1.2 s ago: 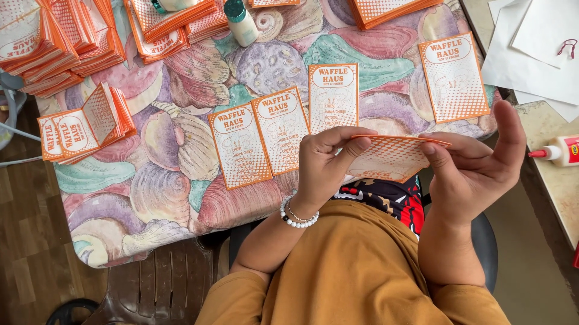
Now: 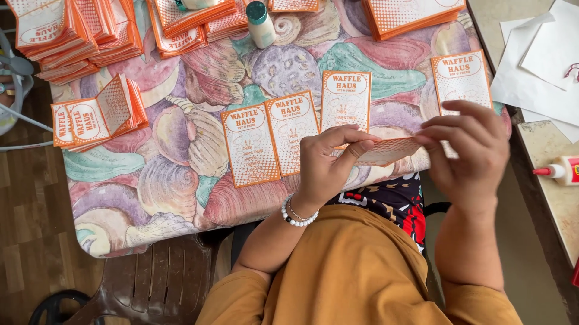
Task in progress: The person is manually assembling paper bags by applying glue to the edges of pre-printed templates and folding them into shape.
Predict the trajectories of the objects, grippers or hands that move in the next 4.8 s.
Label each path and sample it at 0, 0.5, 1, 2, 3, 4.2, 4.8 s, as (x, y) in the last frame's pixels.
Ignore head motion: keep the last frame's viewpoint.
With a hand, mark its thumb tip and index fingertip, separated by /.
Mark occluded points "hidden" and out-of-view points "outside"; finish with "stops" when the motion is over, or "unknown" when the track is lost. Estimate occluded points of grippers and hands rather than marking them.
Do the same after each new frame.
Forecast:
orange and white Waffle Haus paper bag: (389, 150) (391, 155) (417, 148) (419, 150) (373, 145) (467, 88) (466, 86)
left hand: (371, 140)/(373, 139) (359, 135)/(357, 116) (363, 128)/(363, 128) (351, 129)/(352, 127) (334, 126)/(334, 124) (359, 153)/(354, 140) (349, 141)/(356, 137)
right hand: (418, 127)/(424, 135) (402, 150)/(448, 93) (466, 163)/(521, 83) (470, 136)/(519, 109) (415, 120)/(420, 126) (490, 90)/(513, 54) (457, 112)/(472, 94)

